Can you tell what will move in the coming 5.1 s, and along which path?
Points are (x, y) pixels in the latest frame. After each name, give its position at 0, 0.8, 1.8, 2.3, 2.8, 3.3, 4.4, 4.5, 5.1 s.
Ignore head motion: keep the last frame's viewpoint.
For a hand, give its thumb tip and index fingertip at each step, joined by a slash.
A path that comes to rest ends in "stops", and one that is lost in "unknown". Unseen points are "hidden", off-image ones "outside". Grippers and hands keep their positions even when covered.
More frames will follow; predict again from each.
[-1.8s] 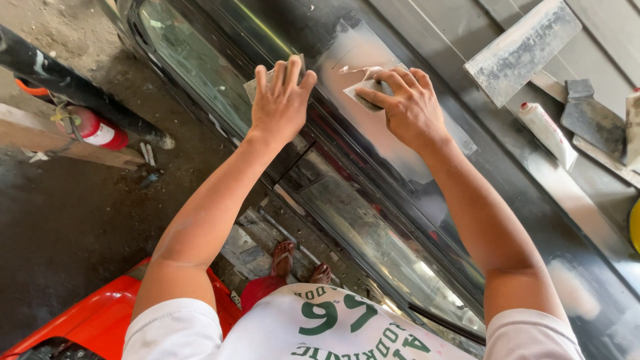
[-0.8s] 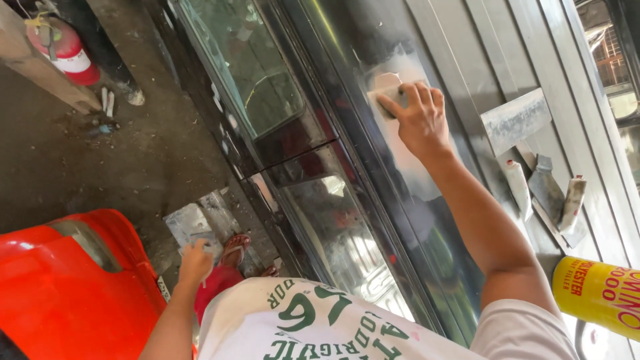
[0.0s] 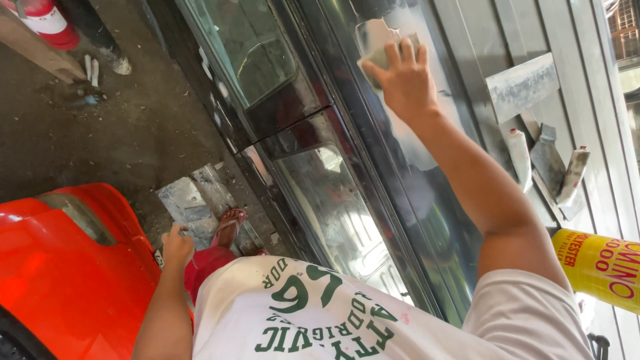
small metal filler spreader with dark grip: (381, 62) (377, 48) (426, 156) (390, 45) (393, 65) (440, 163) (427, 82) (437, 105) (443, 63)
square metal filler spreader: (181, 234) (182, 257) (175, 249) (161, 247) (167, 242) (177, 234) (181, 233) stops
left hand: (183, 237)/(189, 231) (168, 258)/(169, 244) (161, 241)/(160, 233) (145, 242)/(146, 231) (150, 235)/(151, 224) (161, 228)/(164, 215) (164, 227)/(169, 215) (170, 222)/(174, 210) (167, 222)/(172, 213)
right hand: (392, 80)/(366, 63) (394, 62)/(367, 50) (423, 166)/(407, 160) (416, 55)/(381, 42) (416, 70)/(384, 62) (457, 169)/(426, 158) (438, 88)/(420, 75) (443, 114)/(430, 101) (464, 69)/(436, 53)

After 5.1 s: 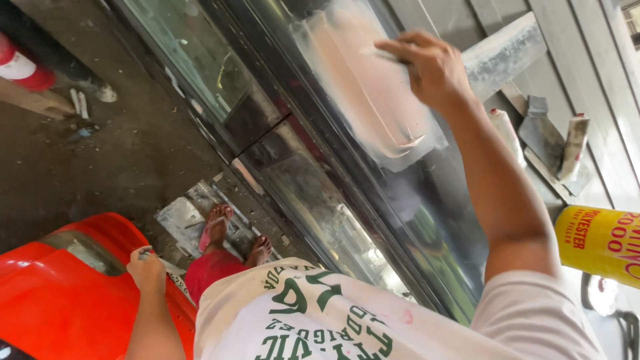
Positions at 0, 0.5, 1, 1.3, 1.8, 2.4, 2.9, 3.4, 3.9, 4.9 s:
small metal filler spreader with dark grip: (392, 56) (357, 33) (337, 9) (368, 54) (351, 11) (382, 77) (431, 164) (400, 284) (367, 241) (374, 51)
square metal filler spreader: (165, 264) (158, 286) (157, 273) (161, 276) (161, 262) (166, 269) (210, 234) (345, 219) (312, 230) (179, 180)
left hand: (149, 259)/(153, 248) (140, 283)/(141, 272) (140, 268)/(141, 257) (144, 273)/(146, 261) (142, 259)/(147, 248) (151, 265)/(153, 253) (203, 229)/(202, 211) (340, 234)/(347, 215) (295, 214)/(302, 204) (162, 167)/(164, 171)
right hand: (417, 58)/(381, 47) (385, 33)/(347, 26) (367, 5)/(324, 8) (393, 56)/(355, 49) (376, 8)/(337, 12) (412, 77)/(372, 72) (457, 173)/(422, 159) (399, 311)/(391, 300) (368, 267)/(356, 227) (374, 61)/(365, 42)

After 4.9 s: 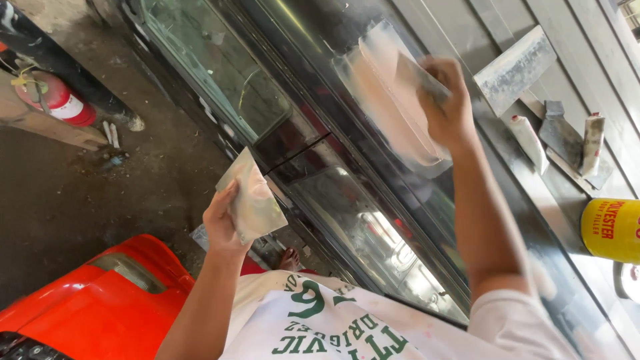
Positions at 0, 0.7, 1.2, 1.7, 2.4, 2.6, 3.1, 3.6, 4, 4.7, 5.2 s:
small metal filler spreader with dark grip: (420, 79) (343, 48) (389, 105) (449, 175) (385, 160) (369, 169) (361, 50) (368, 70) (421, 134) (463, 234) (416, 213)
square metal filler spreader: (251, 197) (250, 215) (276, 220) (328, 218) (372, 196) (346, 146) (253, 191) (274, 206) (293, 209) (403, 218) (374, 206)
left hand: (237, 186)/(240, 190) (229, 211)/(234, 206) (257, 216)/(260, 211) (317, 206)/(322, 210) (362, 173)/(382, 169) (332, 150)/(348, 134) (227, 195)/(233, 179) (248, 209)/(243, 196) (268, 217)/(265, 207) (386, 199)/(402, 198) (354, 194)/(367, 191)
right hand: (421, 87)/(412, 72) (375, 48)/(336, 44) (412, 107)/(380, 105) (465, 181)/(439, 175) (408, 169)/(373, 165) (394, 170)/(358, 171) (388, 51)/(349, 50) (398, 68)/(357, 70) (435, 133)/(410, 135) (470, 249)/(470, 242) (403, 235)/(408, 212)

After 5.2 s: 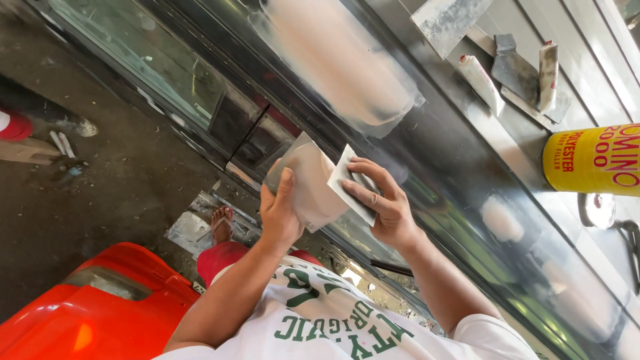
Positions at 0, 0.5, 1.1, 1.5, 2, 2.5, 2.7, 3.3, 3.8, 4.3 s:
small metal filler spreader with dark grip: (353, 184) (362, 133) outside outside (344, 39) (428, 130) (408, 176) (270, 3) (303, 33) (390, 120)
square metal filler spreader: (309, 183) (249, 178) (189, 197) (206, 193) (226, 187) (296, 179) (347, 173) (236, 183) (242, 178) (290, 176)
left hand: (285, 173)/(300, 168) (216, 163)/(225, 159) (153, 196)/(164, 181) (173, 190)/(184, 179) (191, 182)/(201, 174) (274, 165)/(279, 158) (321, 161)/(324, 164) (201, 183)/(207, 173) (207, 178)/(220, 164) (259, 175)/(266, 163)
right hand: (343, 210)/(343, 185) (359, 134)/(358, 120) outside outside (369, 32)/(331, 35) (456, 129)/(415, 126) (410, 176)/(391, 161) (309, 3)/outside (332, 36)/(291, 31) (408, 123)/(379, 120)

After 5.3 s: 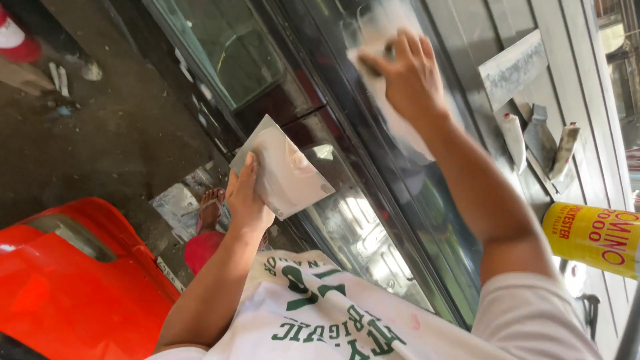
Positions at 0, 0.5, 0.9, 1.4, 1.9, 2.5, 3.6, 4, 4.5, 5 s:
small metal filler spreader with dark grip: (372, 59) (348, 44) (395, 104) (431, 211) (398, 246) (398, 217) (477, 142) (405, 177) (417, 264) (514, 277)
square metal filler spreader: (282, 168) (256, 169) (274, 177) (315, 200) (401, 234) (336, 182) (313, 144) (337, 138) (422, 246) (393, 267)
left hand: (255, 164)/(250, 151) (219, 159)/(234, 150) (241, 172)/(253, 166) (304, 186)/(307, 186) (406, 257)/(416, 238) (346, 183)/(355, 182) (315, 112)/(321, 114) (347, 112)/(353, 108) (426, 267)/(441, 244) (418, 266)/(396, 269)
right hand: (394, 70)/(361, 51) (381, 43)/(341, 28) (413, 113)/(379, 101) (440, 217)/(422, 207) (409, 248)/(402, 240) (400, 239)/(387, 224) (481, 168)/(487, 144) (410, 198)/(414, 175) (425, 261)/(420, 260) (518, 294)/(520, 273)

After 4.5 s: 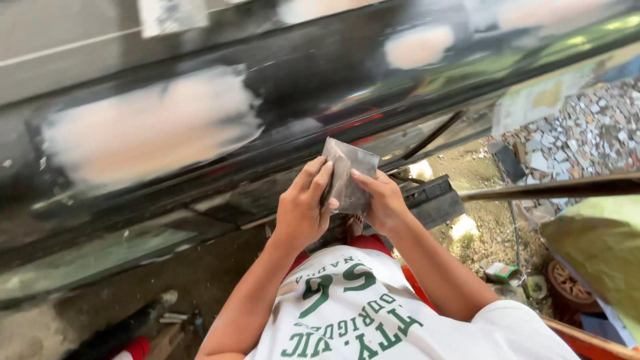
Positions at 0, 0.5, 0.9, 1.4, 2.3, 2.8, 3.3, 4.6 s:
small metal filler spreader with dark grip: (354, 178) (425, 46) (413, 71) (435, 63) (466, 71) (443, 76) (462, 93) (498, 41)
square metal filler spreader: (331, 175) (375, 175) (366, 194) (360, 152) outside (251, 15) (267, 38) (267, 38)
left hand: (337, 205)/(330, 163) (363, 168)/(363, 181) (346, 194)/(354, 196) (327, 137)/(315, 136) outside outside/(212, 0) outside (291, 1)/outside
right hand: (354, 169)/(352, 171) (449, 47)/(423, 36) (424, 87)/(406, 66) (447, 82)/(431, 54) (466, 78)/(457, 58) (449, 87)/(440, 71) (469, 100)/(461, 87) (504, 44)/(505, 24)

